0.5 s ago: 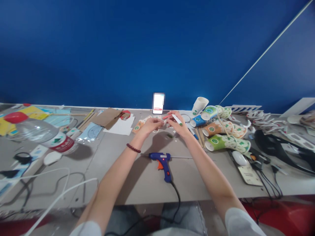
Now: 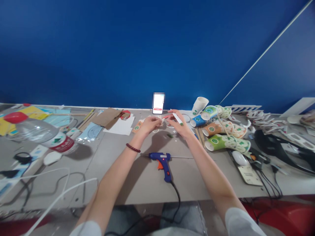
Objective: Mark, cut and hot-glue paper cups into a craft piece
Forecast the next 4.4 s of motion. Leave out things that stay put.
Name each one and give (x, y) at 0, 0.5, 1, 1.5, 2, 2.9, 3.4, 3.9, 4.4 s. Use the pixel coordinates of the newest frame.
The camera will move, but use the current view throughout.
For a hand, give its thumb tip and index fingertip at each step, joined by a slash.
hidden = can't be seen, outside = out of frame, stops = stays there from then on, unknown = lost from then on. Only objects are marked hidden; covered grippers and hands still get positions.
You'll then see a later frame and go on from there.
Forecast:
right hand: (167, 120)/(168, 113) (169, 117)/(165, 116) (168, 119)/(167, 118) (168, 120)/(166, 119) (170, 115)/(168, 115) (168, 119)/(168, 114) (169, 117)/(166, 117) (169, 119)/(165, 118) (170, 121)/(166, 121)

